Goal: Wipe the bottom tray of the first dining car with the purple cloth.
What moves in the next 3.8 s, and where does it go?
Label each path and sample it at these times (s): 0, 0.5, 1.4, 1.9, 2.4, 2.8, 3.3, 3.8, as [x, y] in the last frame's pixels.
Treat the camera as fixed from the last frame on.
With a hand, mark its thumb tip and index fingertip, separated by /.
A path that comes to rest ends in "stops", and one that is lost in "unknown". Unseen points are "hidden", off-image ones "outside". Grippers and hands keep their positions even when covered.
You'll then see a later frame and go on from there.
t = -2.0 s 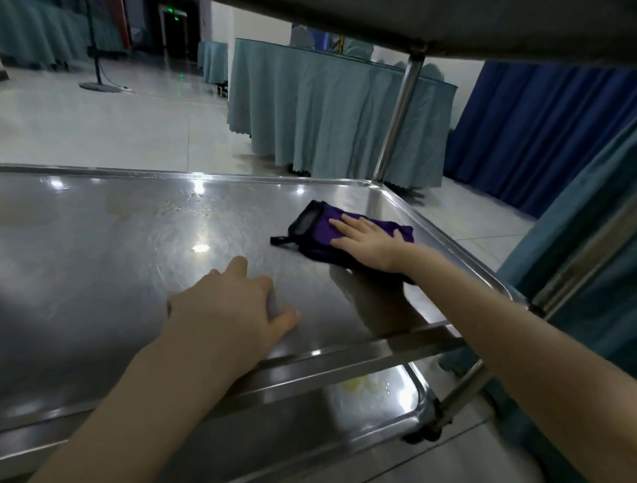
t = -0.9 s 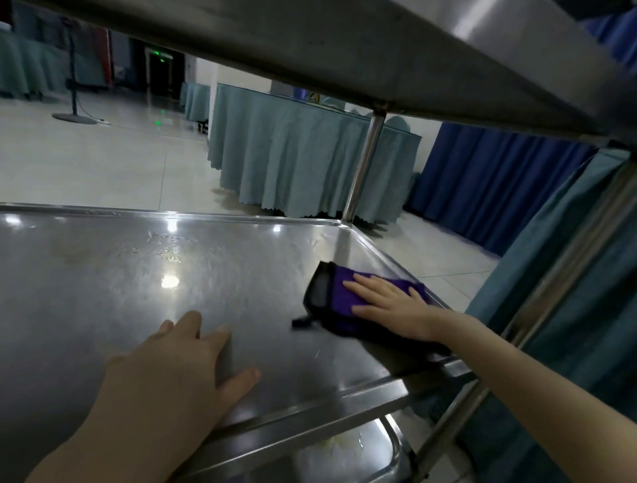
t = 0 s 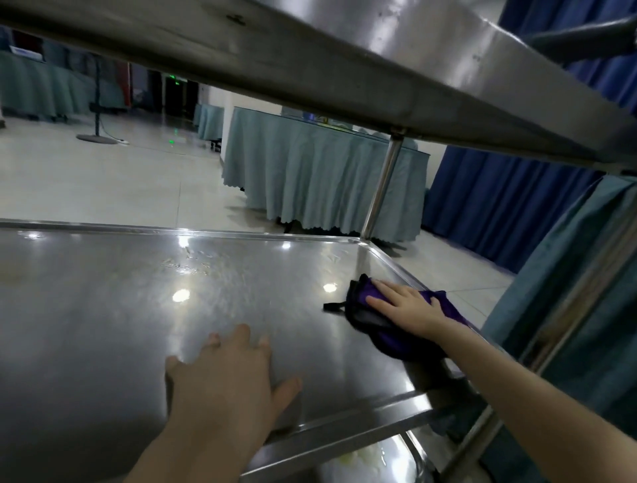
purple cloth with black trim: [396, 317] [381, 310] [364, 369] [174, 349] [248, 308] outside [45, 330] outside
left hand: [303, 375]/[266, 351] [303, 376]/[269, 349] [273, 382]/[268, 330] outside/[29, 383] outside outside outside outside
right hand: [371, 298]/[373, 278] [362, 296]/[363, 276] [341, 367]/[331, 319] [97, 349]/[132, 299] [209, 307]/[234, 275] outside outside/[29, 280] outside

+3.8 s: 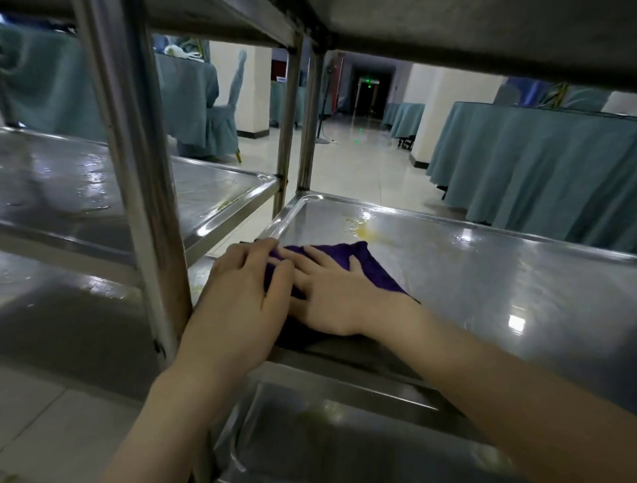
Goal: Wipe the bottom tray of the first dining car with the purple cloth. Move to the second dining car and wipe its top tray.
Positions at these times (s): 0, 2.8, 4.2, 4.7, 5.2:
purple cloth with black trim: [323, 279] hidden hidden hidden outside

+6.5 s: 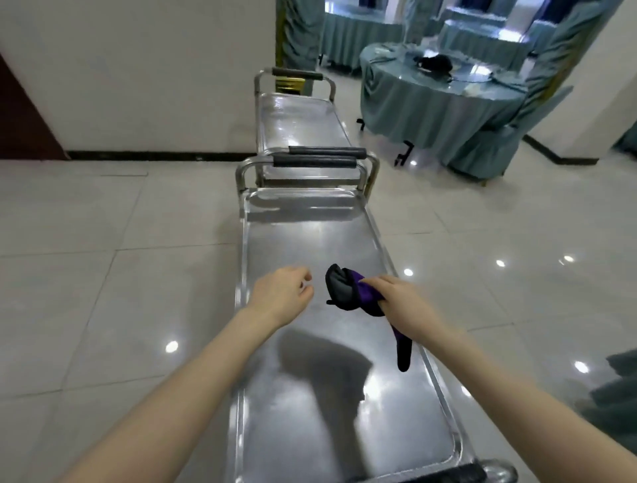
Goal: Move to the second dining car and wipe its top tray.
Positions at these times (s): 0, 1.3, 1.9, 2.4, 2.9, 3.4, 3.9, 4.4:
purple cloth with black trim: [366, 294] [424, 337] [518, 270] [507, 246] [449, 218] [376, 252] [357, 276] [353, 273]
left hand: [309, 281]/[309, 274] [384, 384]/[370, 373] [488, 322]/[474, 318] [484, 288]/[473, 287] [445, 258]/[436, 259] [392, 278]/[383, 278] [361, 296]/[352, 296] [355, 290]/[348, 289]
right hand: [383, 297]/[359, 281] [437, 330]/[409, 330] [526, 271]/[510, 270] [512, 242]/[500, 246] [453, 214]/[443, 219] [377, 244]/[368, 251] [366, 285]/[352, 285] [360, 275]/[350, 280]

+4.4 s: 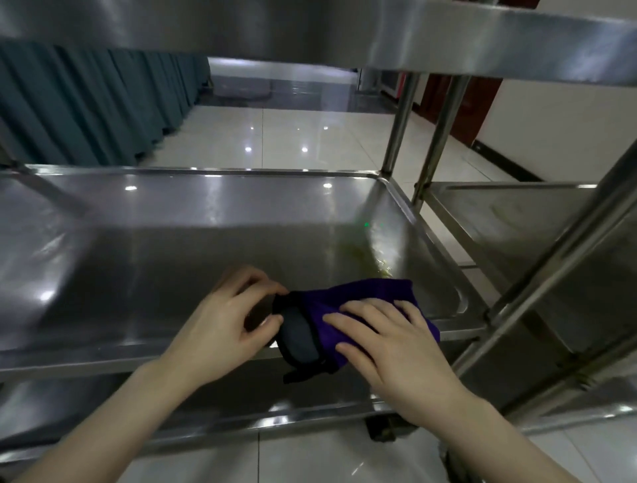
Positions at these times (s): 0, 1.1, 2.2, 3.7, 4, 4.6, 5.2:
purple cloth with black trim: [348, 321] [364, 245] [350, 243] [228, 243] [203, 275] [160, 261] [123, 259]
left hand: [280, 316]/[285, 294] [272, 314]/[287, 292] [264, 313]/[266, 283] [101, 369]/[104, 342] [108, 365]/[104, 345] outside outside
right hand: [343, 343]/[330, 321] [352, 251]/[347, 235] [340, 244]/[333, 230] [207, 246]/[210, 229] [184, 274]/[182, 254] [137, 260]/[137, 243] [98, 258]/[100, 239]

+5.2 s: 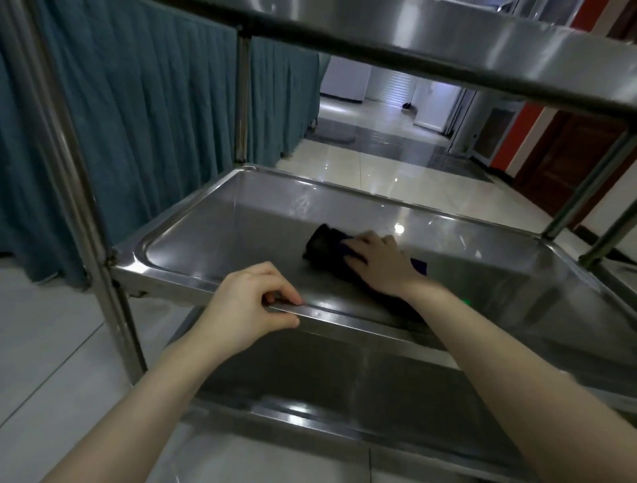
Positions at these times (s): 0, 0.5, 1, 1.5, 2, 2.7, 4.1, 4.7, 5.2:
purple cloth with black trim: [358, 259] [327, 279] [290, 280] [241, 264] [215, 225] [231, 237] [340, 245] [258, 266] [235, 269]
left hand: [298, 324]/[299, 304] [212, 302]/[204, 275] [210, 304]/[199, 273] [198, 306]/[189, 276] [180, 275]/[179, 269] [201, 266]/[189, 205] [202, 264]/[189, 211] [171, 239]/[179, 208] [178, 246]/[189, 225]
right hand: [345, 253]/[340, 238] [315, 274]/[305, 259] [280, 286]/[271, 269] [226, 274]/[218, 258] [201, 228]/[197, 214] [212, 240]/[209, 225] [324, 236]/[329, 229] [240, 267]/[237, 250] [192, 262]/[193, 246]

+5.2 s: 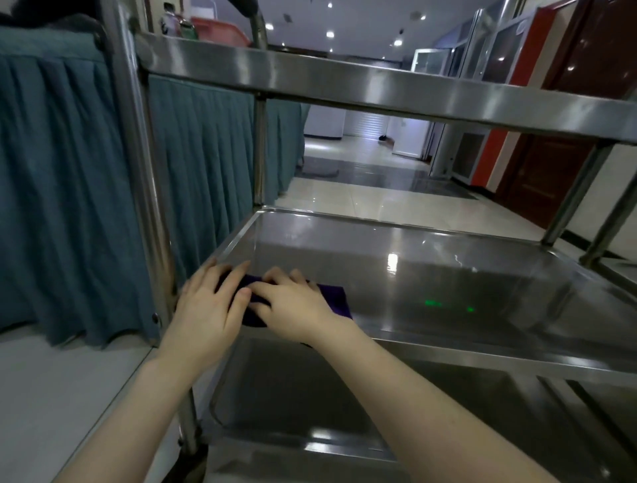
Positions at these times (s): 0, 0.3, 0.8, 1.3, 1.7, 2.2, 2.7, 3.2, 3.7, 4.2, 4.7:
purple cloth with black trim: [287, 302] [424, 312] [407, 322] [454, 324] [521, 309] [406, 287] [498, 280] [467, 273] [456, 293] [605, 297] [562, 300]
left hand: [242, 285]/[242, 265] [253, 297]/[243, 276] [346, 299]/[326, 285] [403, 306]/[405, 284] [402, 307]/[392, 284] [394, 301]/[384, 284] [397, 303]/[382, 294] [393, 300]/[385, 294] [389, 303]/[384, 293] [506, 319]/[497, 313] [498, 322]/[491, 316]
right hand: [250, 299]/[245, 285] [403, 308]/[397, 293] [384, 319]/[375, 302] [421, 318]/[412, 298] [503, 300]/[496, 287] [386, 279]/[377, 266] [478, 268]/[476, 259] [456, 269]/[451, 260] [441, 289]/[428, 275] [588, 291]/[583, 281] [550, 295]/[537, 283]

